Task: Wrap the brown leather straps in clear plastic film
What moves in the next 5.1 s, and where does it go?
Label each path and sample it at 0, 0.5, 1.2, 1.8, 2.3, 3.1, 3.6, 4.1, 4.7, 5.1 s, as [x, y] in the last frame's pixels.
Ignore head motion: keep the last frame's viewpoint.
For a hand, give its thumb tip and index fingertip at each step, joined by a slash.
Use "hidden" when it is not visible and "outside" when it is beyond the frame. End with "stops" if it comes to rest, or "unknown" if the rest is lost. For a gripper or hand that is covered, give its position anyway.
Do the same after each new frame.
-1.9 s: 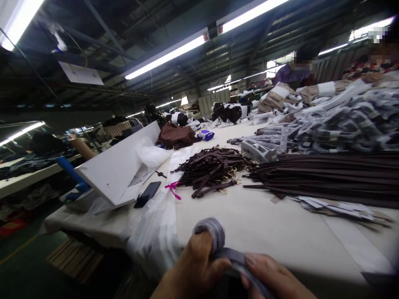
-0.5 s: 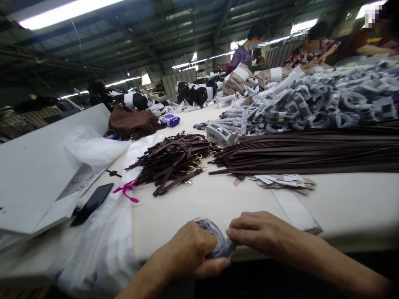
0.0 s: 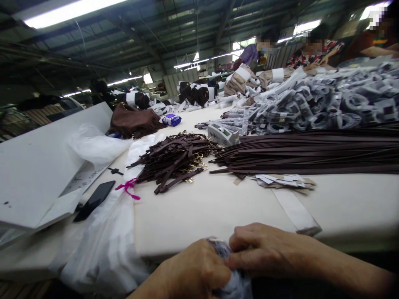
coiled strap wrapped in plastic film: [228, 267] [218, 216] [216, 212] [217, 208] [217, 211] [189, 196] [191, 200] [196, 205] [207, 210] [203, 209]
small paper band strip: hidden hidden hidden hidden [267, 178] [250, 197] [204, 206] [204, 209] [210, 219] [215, 226]
left hand: outside/[212, 295] [228, 242]/[225, 233] [228, 234]/[223, 228] [220, 222]/[223, 219] [218, 224]/[223, 221] [186, 195]/[188, 194] [183, 198]/[188, 195] [192, 207]/[196, 201] [202, 217]/[209, 210] [205, 217]/[208, 217]
right hand: [244, 275]/[232, 271] [231, 232]/[225, 231] [231, 225]/[228, 224] [232, 222]/[225, 220] [271, 176]/[271, 182] [251, 200]/[252, 197] [209, 208]/[203, 186] [201, 209]/[199, 178] [211, 212]/[209, 181] [222, 235]/[221, 237]

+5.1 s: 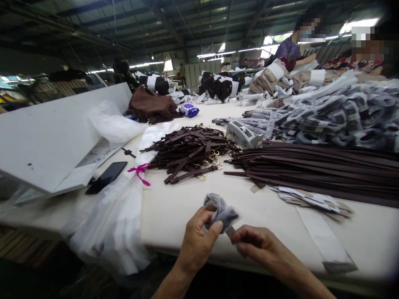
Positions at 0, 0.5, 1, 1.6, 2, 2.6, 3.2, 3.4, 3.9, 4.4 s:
small paper band strip: [230, 233] [237, 244] [232, 227] [229, 222] [229, 223] [231, 225] [231, 226] [231, 226] [234, 231] [232, 227]
left hand: [221, 222]/[225, 222] [230, 225]/[234, 222] [228, 233]/[238, 225] [227, 235]/[231, 214] [228, 231]/[225, 218] [226, 230]/[230, 226] [223, 228]/[230, 226] [224, 228]/[230, 226] [225, 227]/[233, 229] [223, 227]/[228, 228]
right hand: [238, 247]/[236, 247] [247, 248]/[234, 244] [240, 231]/[230, 232] [237, 226]/[232, 224] [235, 225]/[231, 226] [236, 224]/[228, 223] [236, 224]/[231, 226] [235, 223]/[230, 227] [233, 225]/[231, 228] [239, 227]/[228, 220]

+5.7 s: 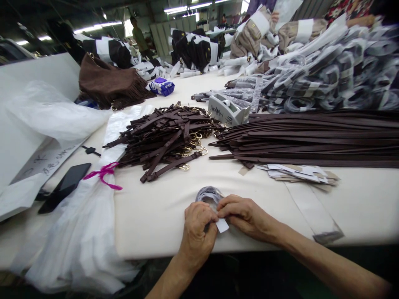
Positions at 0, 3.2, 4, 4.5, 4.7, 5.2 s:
coiled strap wrapped in plastic film: [209, 203] [190, 172] [182, 191] [192, 203] [193, 209] [207, 219]
small paper band strip: [221, 224] [193, 177] [190, 199] [192, 205] [194, 206] [198, 200]
left hand: [211, 221]/[218, 223] [192, 182]/[183, 184] [188, 206]/[191, 203] [191, 211]/[185, 200] [195, 210]/[185, 190] [212, 212]/[203, 197]
right hand: [229, 217]/[217, 222] [229, 128]/[234, 133] [192, 199]/[206, 200] [198, 207]/[213, 192] [207, 203]/[200, 197] [217, 208]/[207, 205]

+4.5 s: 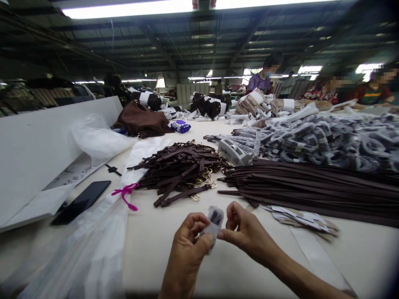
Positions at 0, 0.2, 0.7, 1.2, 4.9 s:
coiled strap wrapped in plastic film: [213, 227] [215, 232] [226, 243] [219, 220] hidden
small paper band strip: [213, 229] [216, 228] [218, 225] [221, 222] hidden
left hand: [215, 232]/[206, 223] [219, 230]/[206, 215] [232, 234]/[221, 223] [224, 230]/[222, 232] unknown
right hand: [217, 232]/[228, 221] [225, 229]/[222, 220] [234, 233]/[224, 231] [238, 226]/[234, 231] outside

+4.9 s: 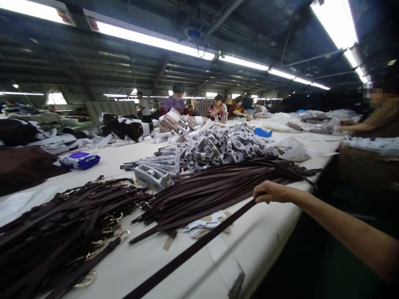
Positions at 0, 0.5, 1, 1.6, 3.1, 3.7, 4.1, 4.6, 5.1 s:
long brown leather strap: [209, 238] [214, 259] outside outside outside outside outside outside outside
short brown strap with gold buckle: [94, 264] [94, 264] [94, 264] outside outside outside outside [119, 288] [89, 298]
right hand: [258, 202]/[258, 203] [270, 200]/[271, 200] unknown

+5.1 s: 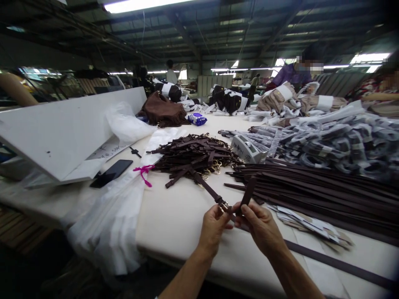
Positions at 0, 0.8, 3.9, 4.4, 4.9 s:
long brown leather strap: [309, 253] [331, 281] hidden [248, 266] [248, 288]
short brown strap with gold buckle: [210, 190] [215, 194] hidden [196, 216] [185, 212]
long clear plastic film sleeve: hidden hidden hidden outside [127, 296]
left hand: [232, 208]/[233, 209] [235, 227]/[240, 229] unknown
right hand: [241, 207]/[235, 210] [241, 219]/[248, 232] unknown

